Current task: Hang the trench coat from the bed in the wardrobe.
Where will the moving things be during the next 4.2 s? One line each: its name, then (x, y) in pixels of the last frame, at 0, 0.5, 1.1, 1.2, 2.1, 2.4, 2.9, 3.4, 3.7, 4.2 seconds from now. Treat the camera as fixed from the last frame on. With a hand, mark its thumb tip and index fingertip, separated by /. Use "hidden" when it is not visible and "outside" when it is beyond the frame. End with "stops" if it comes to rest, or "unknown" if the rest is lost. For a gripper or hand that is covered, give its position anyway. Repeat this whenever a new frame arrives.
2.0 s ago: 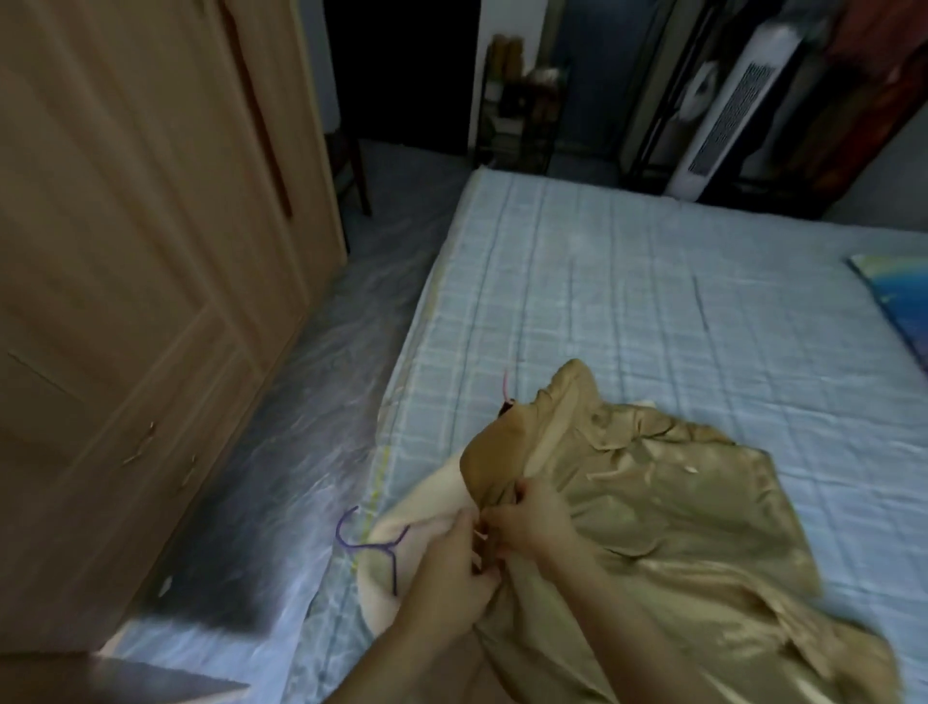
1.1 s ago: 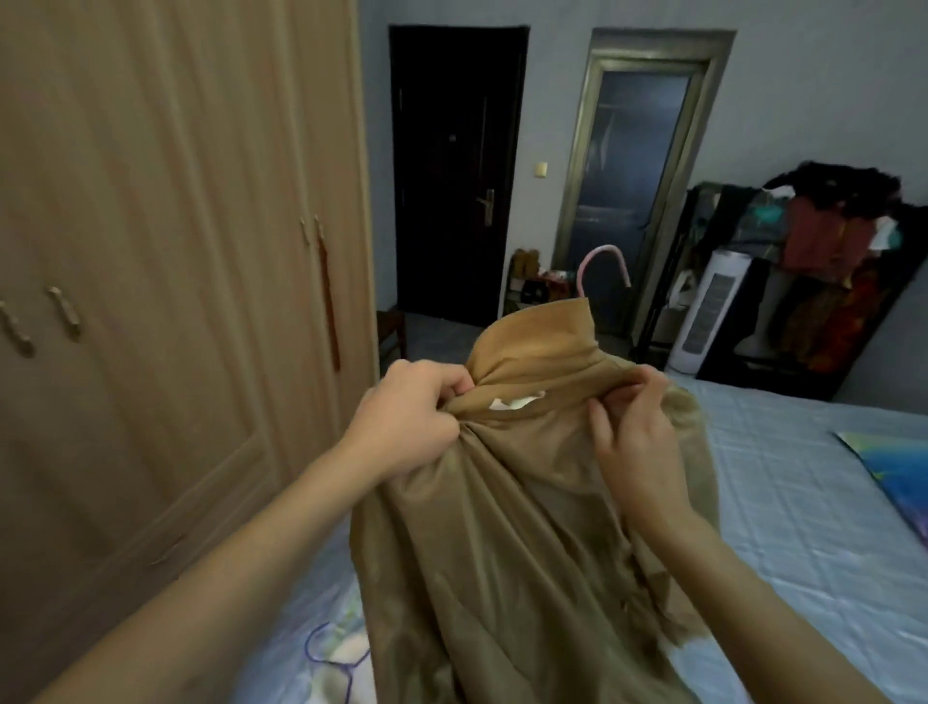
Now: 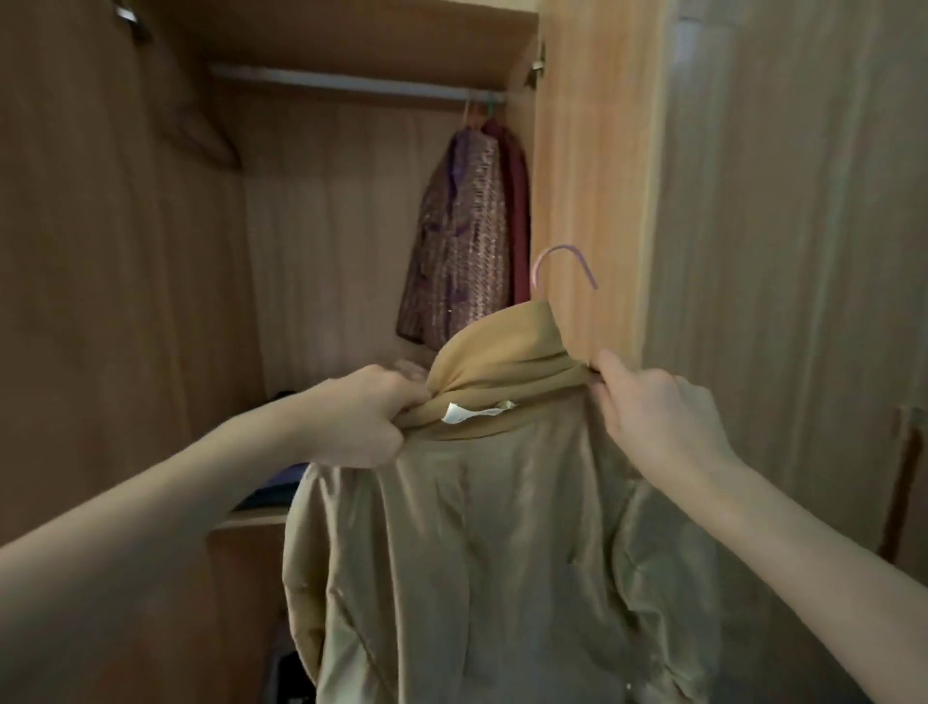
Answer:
khaki trench coat on pink hanger: (493, 552) (234, 545) (305, 386) (330, 364) (393, 304) (404, 289) (428, 258) (451, 231) (455, 224) (464, 249)
left hand: (382, 436)/(424, 432) (168, 435)/(248, 424) (297, 313)/(303, 313) (314, 299)/(323, 296) (401, 230)/(408, 226) (419, 194)/(423, 206) (438, 172)/(444, 174) (460, 140)/(466, 136) (467, 131)/(467, 126) (472, 141)/(478, 147)
right hand: (593, 376)/(597, 366) (385, 348)/(392, 342) (336, 284)/(343, 299) (337, 276)/(346, 295) (381, 231)/(392, 244) (396, 206)/(408, 204) (428, 180)/(431, 171) (455, 155)/(456, 151) (464, 148)/(466, 139) (476, 168)/(481, 154)

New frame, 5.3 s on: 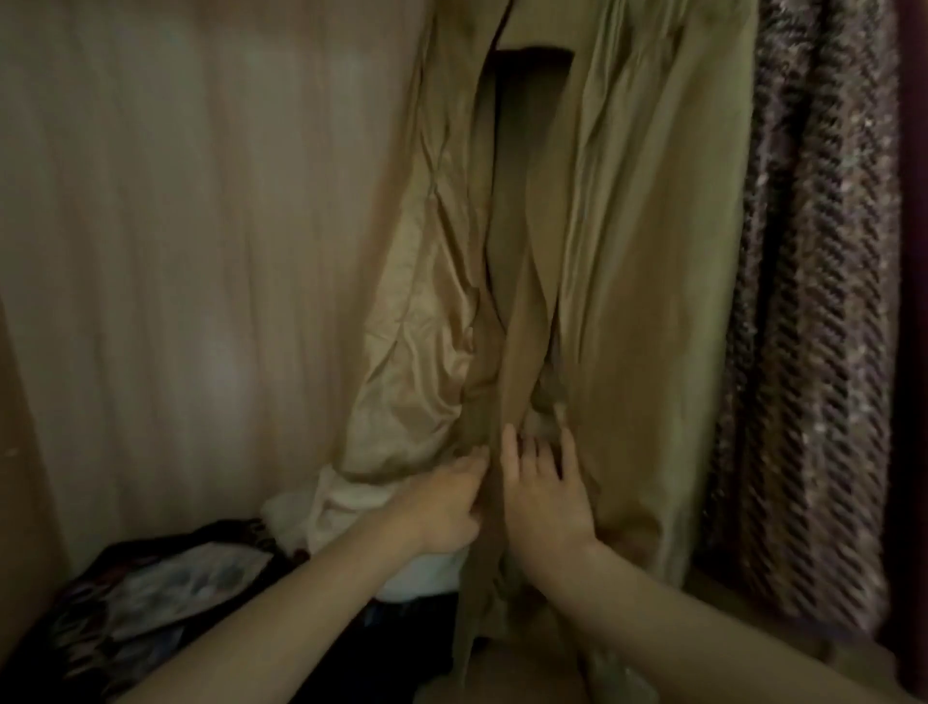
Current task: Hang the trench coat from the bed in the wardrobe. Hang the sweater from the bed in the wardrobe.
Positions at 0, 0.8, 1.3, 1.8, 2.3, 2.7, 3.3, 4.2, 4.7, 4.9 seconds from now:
khaki trench coat on pink hanger: (580, 290) outside stops
left hand: (484, 506)/(491, 439) outside unknown
right hand: (496, 491)/(508, 420) outside unknown

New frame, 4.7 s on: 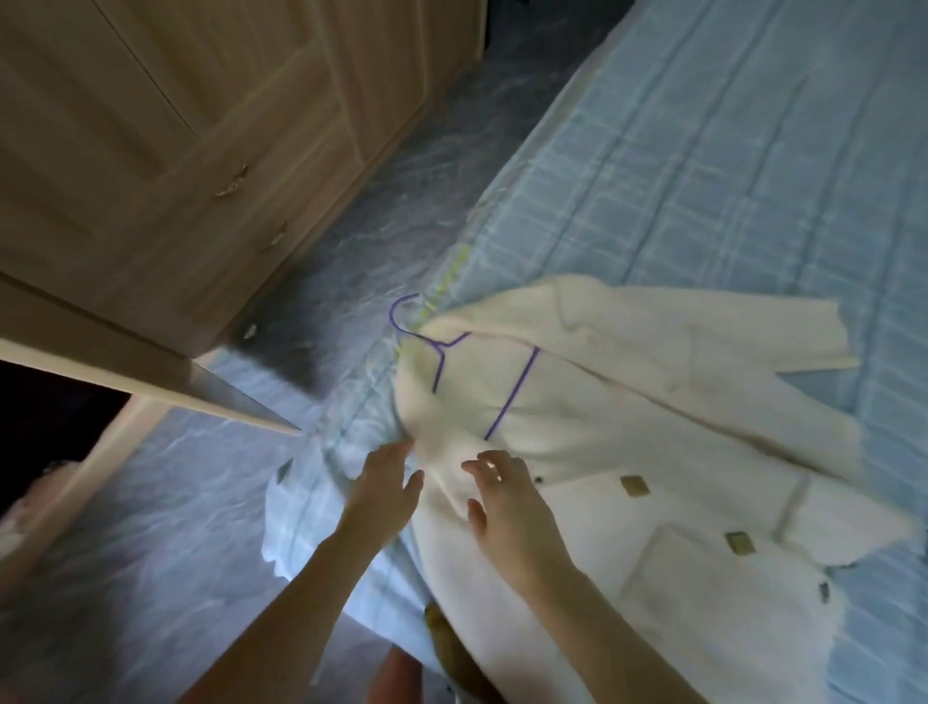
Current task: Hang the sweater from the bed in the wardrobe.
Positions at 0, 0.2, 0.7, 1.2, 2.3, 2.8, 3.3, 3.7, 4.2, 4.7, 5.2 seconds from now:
white sweater on purple hanger: (638, 486) (638, 486) (630, 479) (719, 487) outside hidden hidden hidden hidden hidden hidden
left hand: (418, 473)/(406, 442) (431, 472)/(412, 445) (445, 457)/(442, 450) (464, 455)/(492, 420) unknown
right hand: (472, 514)/(463, 474) (458, 489)/(446, 451) (436, 425)/(464, 424) (531, 443)/(561, 425) unknown

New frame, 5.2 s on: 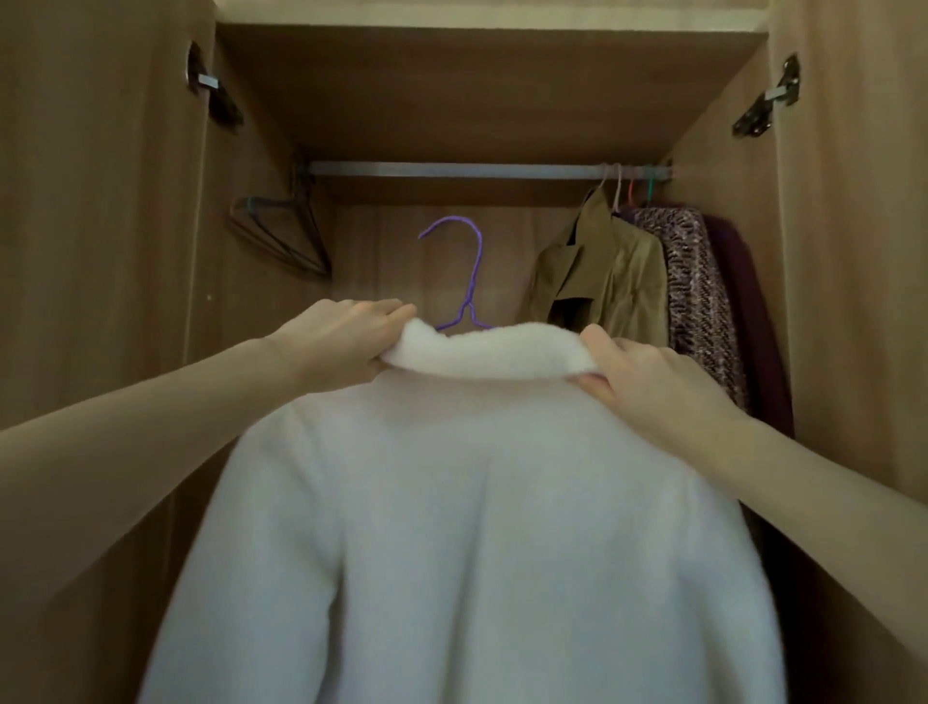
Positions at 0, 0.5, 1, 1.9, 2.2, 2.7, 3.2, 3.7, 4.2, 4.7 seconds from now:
white sweater on purple hanger: (471, 530) (441, 420) (461, 388) (582, 331) (609, 313) (586, 323) (560, 363) (572, 523) stops
left hand: (383, 349)/(405, 317) (405, 312)/(420, 285) (433, 294)/(442, 273) (516, 243)/(490, 243) (553, 261)/(543, 242) (566, 340)/(565, 329) (553, 447)/(562, 427) (463, 559)/(481, 545) (478, 669)/(485, 609) outside
right hand: (569, 380)/(591, 357) (520, 324)/(547, 315) (532, 295)/(542, 302) (587, 217)/(608, 218) (609, 183)/(628, 178) (612, 219)/(618, 212) (581, 348)/(594, 322) (542, 551)/(561, 504) (521, 686)/(517, 618) outside

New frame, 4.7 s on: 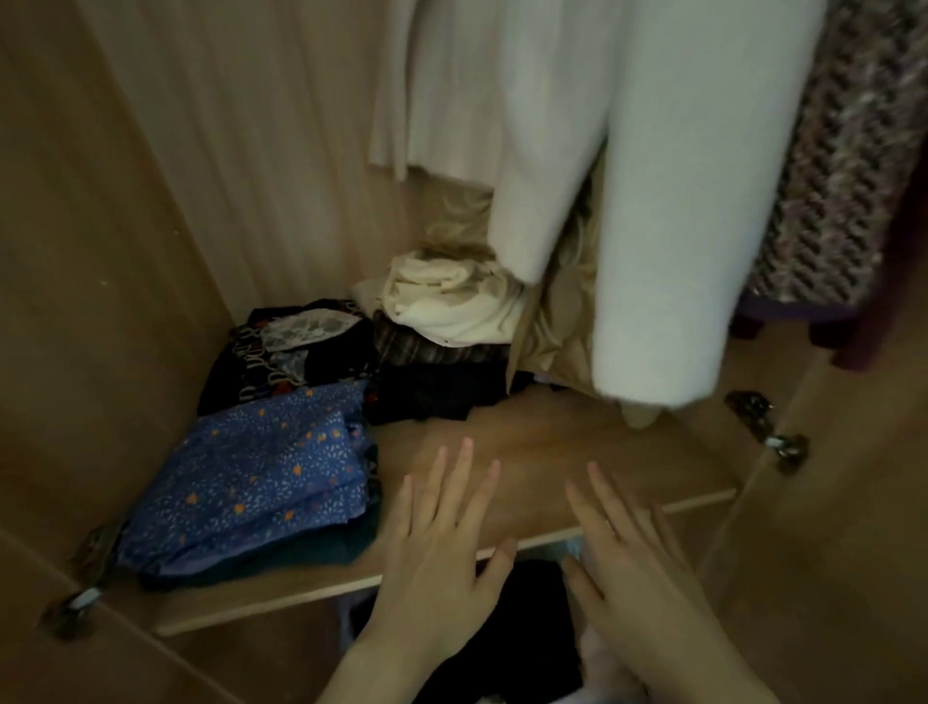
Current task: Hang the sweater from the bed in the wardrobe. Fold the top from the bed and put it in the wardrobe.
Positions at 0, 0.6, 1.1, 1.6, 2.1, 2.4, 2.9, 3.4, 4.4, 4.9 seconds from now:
left hand: (510, 537)/(498, 457) outside/(744, 626) outside unknown
right hand: (565, 547)/(566, 467) outside unknown

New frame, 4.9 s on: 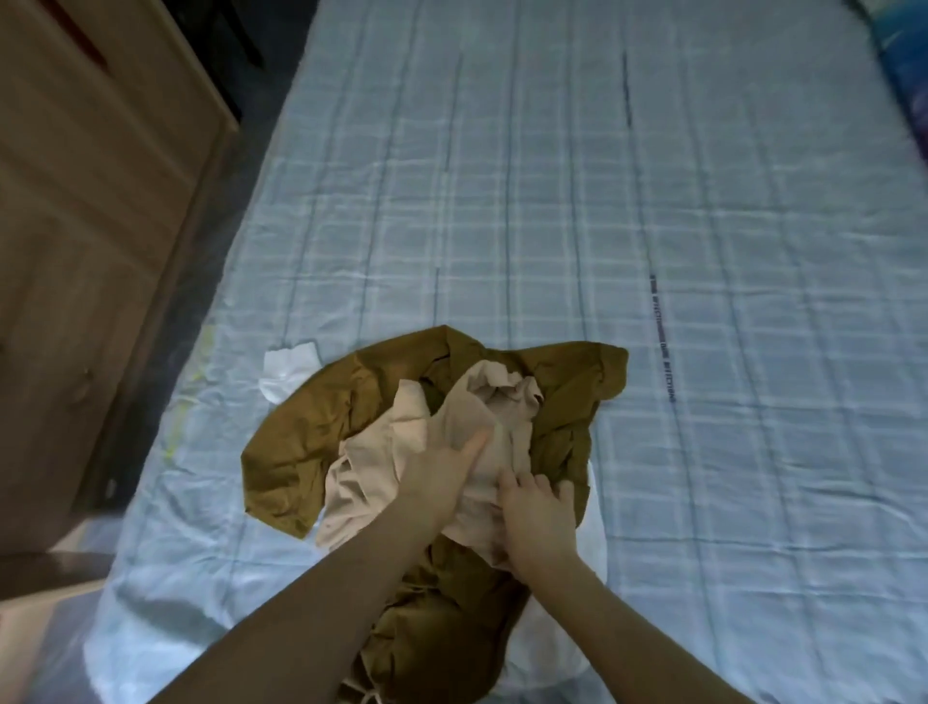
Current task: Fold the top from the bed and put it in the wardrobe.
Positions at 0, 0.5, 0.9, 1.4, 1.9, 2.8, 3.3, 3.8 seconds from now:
beige long-sleeved top: (442, 457) (474, 526) (482, 514) (907, 533) outside outside outside outside
left hand: (493, 443)/(469, 462) (459, 497)/(438, 474) (521, 388)/(493, 360) outside outside outside outside outside
right hand: (499, 529)/(501, 485) (551, 525)/(545, 507) (733, 396)/(704, 392) outside unknown

